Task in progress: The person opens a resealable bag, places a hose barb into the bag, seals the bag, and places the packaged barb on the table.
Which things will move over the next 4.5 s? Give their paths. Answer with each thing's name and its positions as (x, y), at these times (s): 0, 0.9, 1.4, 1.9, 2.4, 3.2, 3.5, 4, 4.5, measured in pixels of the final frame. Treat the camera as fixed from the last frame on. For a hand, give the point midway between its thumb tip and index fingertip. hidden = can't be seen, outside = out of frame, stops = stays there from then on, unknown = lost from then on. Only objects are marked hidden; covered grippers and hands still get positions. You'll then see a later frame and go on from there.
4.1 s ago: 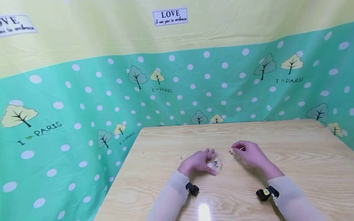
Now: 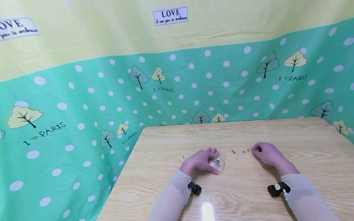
small metal fitting: (252, 151) (244, 148) (231, 151) (221, 156) hidden hidden hidden hidden hidden
right hand: (253, 153) (245, 148) (230, 152) (221, 158) (222, 156) (238, 148) (248, 147) (251, 150) (248, 152)

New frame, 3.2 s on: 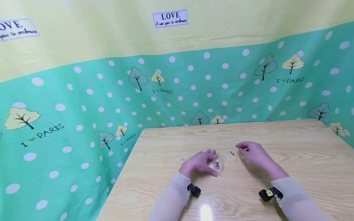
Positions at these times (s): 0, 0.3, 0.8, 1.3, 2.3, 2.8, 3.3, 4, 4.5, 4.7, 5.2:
small metal fitting: (247, 152) (247, 152) (247, 152) (247, 152) (246, 153) (225, 160) (222, 158) stops
right hand: (237, 150) (247, 148) (250, 151) (247, 154) (247, 155) (226, 162) (222, 162) stops

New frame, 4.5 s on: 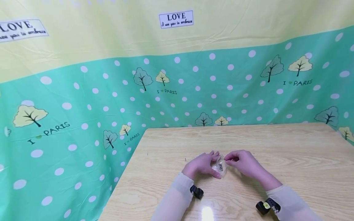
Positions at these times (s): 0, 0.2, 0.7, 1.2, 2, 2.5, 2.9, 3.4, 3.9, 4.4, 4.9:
small metal fitting: (237, 157) (237, 157) (237, 157) (237, 157) (237, 157) (237, 157) (237, 158) (237, 158) (237, 158) (236, 158) (230, 158)
right hand: (225, 163) (224, 164) (224, 163) (228, 161) (239, 158) (237, 160) (238, 161) (238, 161) (237, 160) (236, 160) (230, 161)

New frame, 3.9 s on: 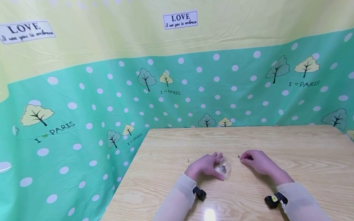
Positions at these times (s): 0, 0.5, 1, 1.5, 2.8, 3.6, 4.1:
small metal fitting: (241, 160) (239, 159) (234, 160) (229, 160) (227, 159) hidden hidden
right hand: (241, 162) (239, 161) (234, 162) (230, 164) (228, 163) (237, 157) (245, 154)

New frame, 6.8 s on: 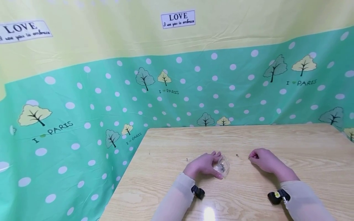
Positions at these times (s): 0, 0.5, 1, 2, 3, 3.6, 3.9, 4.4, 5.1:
small metal fitting: (249, 158) (249, 158) (250, 158) (244, 158) (227, 157) (227, 157) (227, 157) hidden hidden
right hand: (250, 160) (250, 159) (251, 159) (244, 159) (226, 159) (227, 159) (227, 159) (230, 155) (236, 157)

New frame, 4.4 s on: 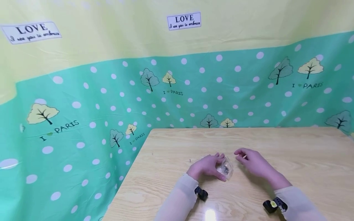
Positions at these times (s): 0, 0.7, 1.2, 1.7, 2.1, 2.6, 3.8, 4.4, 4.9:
small metal fitting: (241, 157) (241, 157) (241, 157) (241, 157) (241, 157) (241, 157) (241, 159) (229, 159) (227, 159)
right hand: (234, 157) (240, 159) (239, 158) (239, 159) (240, 159) (240, 159) (241, 160) (229, 162) (228, 162)

